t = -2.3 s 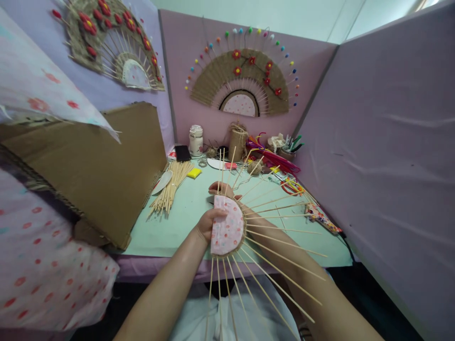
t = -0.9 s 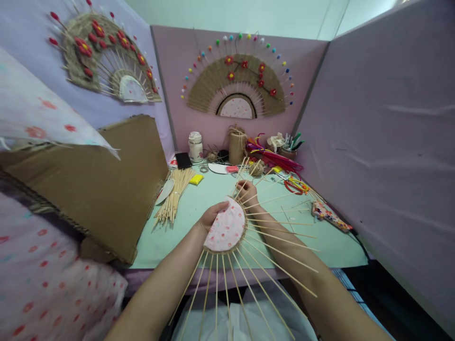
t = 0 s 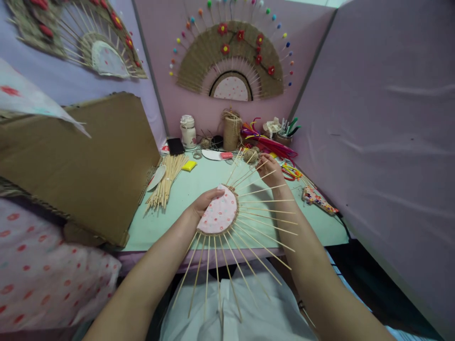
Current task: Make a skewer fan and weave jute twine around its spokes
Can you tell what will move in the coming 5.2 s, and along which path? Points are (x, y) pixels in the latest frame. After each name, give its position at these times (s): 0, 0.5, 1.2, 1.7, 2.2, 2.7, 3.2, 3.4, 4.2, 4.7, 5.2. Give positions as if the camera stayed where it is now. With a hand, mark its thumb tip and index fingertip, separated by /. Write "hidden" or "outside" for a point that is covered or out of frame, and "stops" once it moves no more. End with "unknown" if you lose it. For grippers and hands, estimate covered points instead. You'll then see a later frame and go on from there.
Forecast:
loose length of jute twine: (257, 165) (257, 150) (238, 167) (214, 177) (218, 174) (237, 168) (249, 149) (248, 146) (228, 160) (212, 181) (232, 176)
left hand: (225, 193)/(230, 197) (227, 195)/(232, 196) (227, 195)/(230, 197) (226, 196)/(228, 193) (226, 195)/(229, 194) (226, 195)/(230, 189) (226, 196)/(229, 189) (227, 197)/(230, 190) (227, 198)/(231, 192) (232, 196)/(233, 197) (227, 183)/(221, 174)
right hand: (261, 157)/(261, 156) (259, 152)/(258, 146) (235, 167)/(237, 165) (212, 177)/(212, 176) (217, 175)/(216, 174) (234, 167)/(236, 165) (251, 151)/(250, 146) (249, 149)/(248, 142) (227, 160)/(229, 158) (210, 182)/(210, 181) (229, 178)/(229, 178)

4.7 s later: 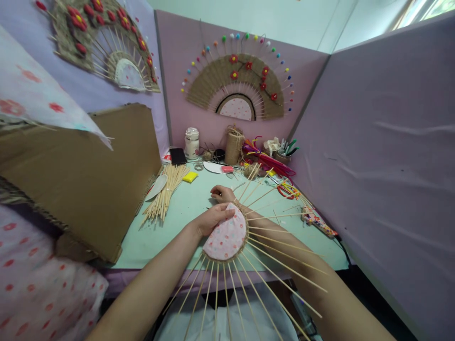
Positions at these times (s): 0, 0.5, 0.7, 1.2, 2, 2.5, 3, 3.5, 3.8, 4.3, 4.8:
skewer fan with pink floral half-circle base: (232, 237) (228, 223) (225, 218) (219, 220) (225, 233) (224, 229) (226, 211) (228, 217) (227, 218) (207, 209) (209, 205)
loose length of jute twine: (214, 194) (234, 190) (237, 193) (246, 189) (257, 170) (261, 173) (248, 200) (231, 190) (236, 195) (237, 195) (267, 171)
left hand: (237, 212)/(237, 213) (233, 198)/(225, 188) (228, 194)/(222, 186) (221, 197)/(218, 190) (232, 211)/(232, 202) (229, 205)/(228, 198) (222, 189)/(219, 181) (225, 196)/(222, 188) (223, 196)/(221, 188) (208, 186)/(210, 184) (203, 188)/(206, 186)
right hand: (212, 195)/(212, 193) (231, 192)/(231, 192) (236, 194)/(235, 193) (246, 188)/(247, 190) (253, 169)/(257, 174) (259, 172)/(262, 174) (249, 206)/(251, 206) (228, 200)/(229, 191) (226, 203)/(228, 199) (239, 197)/(238, 198) (274, 161)/(268, 166)

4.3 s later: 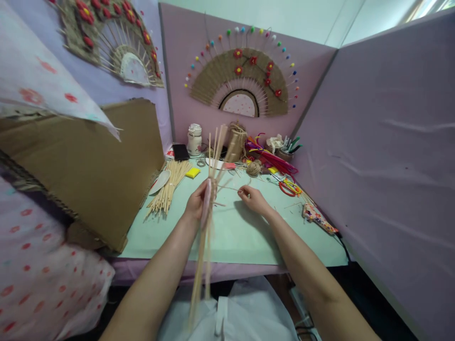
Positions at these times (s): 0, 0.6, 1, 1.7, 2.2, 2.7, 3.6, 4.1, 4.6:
skewer fan with pink floral half-circle base: (209, 203) (210, 199) (213, 209) (215, 212) stops
ball of jute twine: (254, 168) (254, 168) (254, 168) (261, 155) (267, 166) (275, 162) (267, 163) (267, 165) (266, 167)
loose length of jute twine: (238, 190) (268, 167) (247, 185) stops
left hand: (210, 181)/(212, 179) (205, 183)/(208, 182) (208, 190)/(206, 188) (227, 173)/(225, 165) (261, 161)/(258, 165) (265, 162)/(266, 154) (262, 167)/(262, 159) (257, 172)/(261, 168) (256, 173)/(260, 174)
right hand: (240, 193)/(239, 193) (276, 157)/(270, 163) (271, 185)/(269, 180) (256, 163)/(262, 150) (261, 173)/(268, 161) (266, 170)/(275, 158) (264, 169)/(270, 164) (267, 171)/(266, 169) (265, 173)/(266, 170)

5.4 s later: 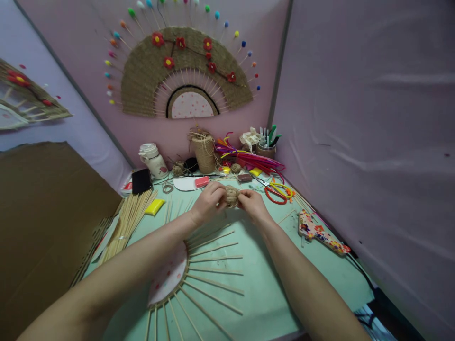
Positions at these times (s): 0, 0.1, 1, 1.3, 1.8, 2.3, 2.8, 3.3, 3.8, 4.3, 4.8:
skewer fan with pink floral half-circle base: (175, 275) (175, 275) (175, 275) (175, 275) (175, 275) (175, 275) (175, 275) (177, 269) (146, 287) (145, 316) (150, 319)
ball of jute twine: (230, 197) (230, 197) (235, 187) (234, 190) (207, 163) (221, 172) (231, 179) stops
loose length of jute twine: (218, 222) (218, 222) (218, 222) (218, 222) (268, 186) (303, 180) (263, 195) (206, 218) (238, 210) (239, 235) (163, 248)
left hand: (224, 198)/(226, 200) (221, 197)/(223, 197) (233, 189)/(225, 187) (234, 189)/(224, 188) (199, 169)/(196, 166) (215, 172)/(216, 166) (188, 202)/(187, 192) (168, 238)/(157, 232) (149, 247)/(159, 229) (137, 269)/(153, 237) (146, 271)/(159, 249)
right hand: (238, 197)/(236, 196) (238, 196)/(236, 196) (240, 193)/(240, 186) (241, 194)/(239, 189) (281, 180)/(279, 178) (315, 181)/(321, 181) (259, 195)/(264, 183) (200, 218)/(204, 218) (245, 194)/(244, 201) (242, 229)/(247, 237) (170, 265)/(172, 238)

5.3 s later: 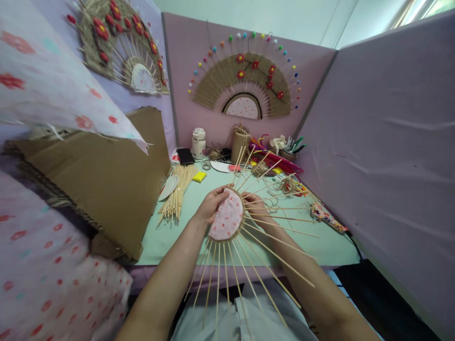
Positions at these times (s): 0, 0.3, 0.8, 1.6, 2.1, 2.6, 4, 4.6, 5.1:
skewer fan with pink floral half-circle base: (230, 217) (233, 221) (232, 223) (239, 228) (237, 228) (232, 224) (226, 218) (227, 218) (229, 221)
loose length of jute twine: (244, 197) (245, 198) (255, 200) (275, 175) (279, 170) (278, 193) (255, 212) (268, 194) (278, 169)
left hand: (231, 193)/(233, 187) (231, 197)/(232, 190) (232, 200)/(233, 191) (238, 205)/(239, 196) (238, 207)/(238, 198) (232, 201)/(233, 192) (218, 192)/(222, 186) (220, 192)/(224, 187) (225, 194)/(227, 191)
right hand: (236, 199)/(237, 200) (241, 197)/(241, 199) (256, 201)/(255, 201) (271, 172)/(271, 173) (276, 168)/(276, 166) (277, 193)/(276, 192) (256, 210)/(257, 212) (268, 193)/(267, 191) (276, 166)/(275, 167)

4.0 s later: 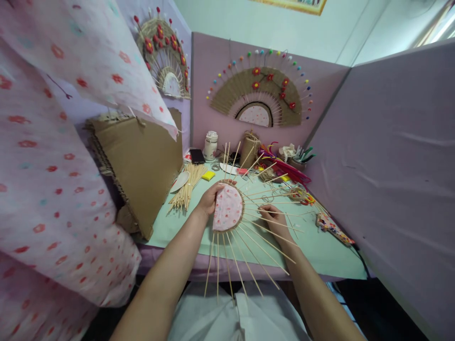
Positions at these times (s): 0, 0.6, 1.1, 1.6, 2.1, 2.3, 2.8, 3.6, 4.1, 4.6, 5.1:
loose length of jute twine: (259, 209) (273, 193) (282, 168) (268, 204) (250, 216) (249, 215) (254, 210) (245, 196) (249, 196) (249, 200) (253, 200)
left hand: (226, 187)/(230, 182) (228, 187)/(232, 183) (232, 189)/(235, 187) (223, 183)/(224, 180) (222, 181)/(226, 180) (222, 182)/(227, 182) (221, 181)/(223, 183) (230, 189)/(231, 190) (234, 195)/(235, 190) stops
right hand: (260, 209)/(260, 211) (273, 193)/(273, 193) (283, 167)/(282, 169) (268, 204)/(269, 207) (249, 216)/(252, 222) (249, 215)/(252, 220) (253, 211)/(255, 216) (239, 194)/(239, 193) (243, 193)/(244, 193) (247, 198)/(247, 201) (253, 201)/(251, 201)

